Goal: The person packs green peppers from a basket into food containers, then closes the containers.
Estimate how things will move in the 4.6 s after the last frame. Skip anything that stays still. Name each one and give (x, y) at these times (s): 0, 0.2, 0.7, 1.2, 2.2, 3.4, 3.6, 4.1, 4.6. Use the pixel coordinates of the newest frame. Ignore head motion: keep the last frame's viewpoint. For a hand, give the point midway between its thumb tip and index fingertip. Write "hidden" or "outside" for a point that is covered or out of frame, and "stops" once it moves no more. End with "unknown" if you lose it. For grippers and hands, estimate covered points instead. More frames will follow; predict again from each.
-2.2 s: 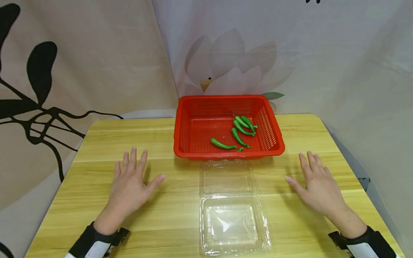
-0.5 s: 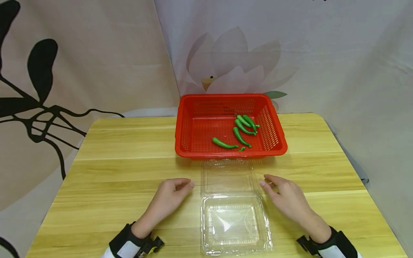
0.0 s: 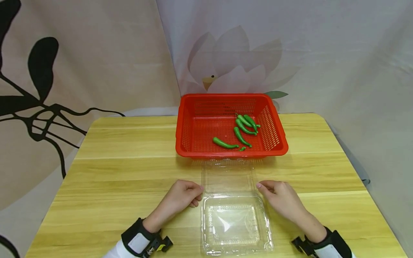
clear plastic clamshell container: (232, 205) (232, 204) (231, 208) (230, 209) (226, 209) (217, 195) (217, 194) (214, 193) (213, 193)
left hand: (201, 192) (204, 192) (202, 198) (200, 202) (197, 200) (190, 193) stops
right hand: (254, 184) (252, 186) (253, 191) (252, 194) (249, 195) (240, 181) (239, 179) (243, 174) (256, 154)

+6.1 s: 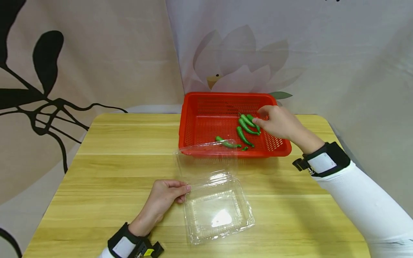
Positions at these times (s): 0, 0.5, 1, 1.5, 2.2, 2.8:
curved green pepper: (243, 138) (243, 138) (243, 138) (243, 137) (243, 132) (244, 122)
right hand: (253, 118) (245, 118) (238, 130) (238, 133) (236, 131) (236, 120)

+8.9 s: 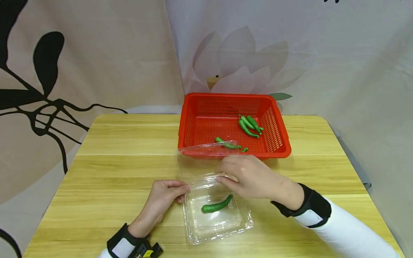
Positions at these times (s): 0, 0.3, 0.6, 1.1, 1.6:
right hand: (213, 179) (223, 149) (233, 120) (243, 92) (247, 100)

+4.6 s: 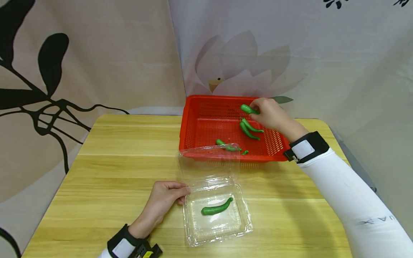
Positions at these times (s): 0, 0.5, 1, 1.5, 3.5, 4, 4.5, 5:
thick green pepper: (252, 111) (255, 109) (248, 122) (241, 137) (210, 201) stops
right hand: (248, 113) (251, 114) (245, 126) (237, 143) (208, 203) (210, 207) (210, 207) (213, 205)

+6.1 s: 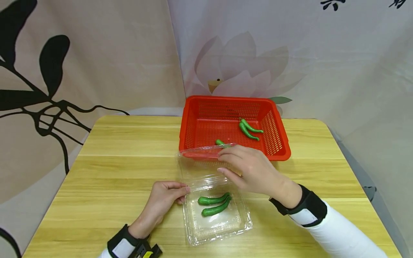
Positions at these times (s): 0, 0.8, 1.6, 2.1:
right hand: (215, 165) (226, 126) (232, 111) (233, 106)

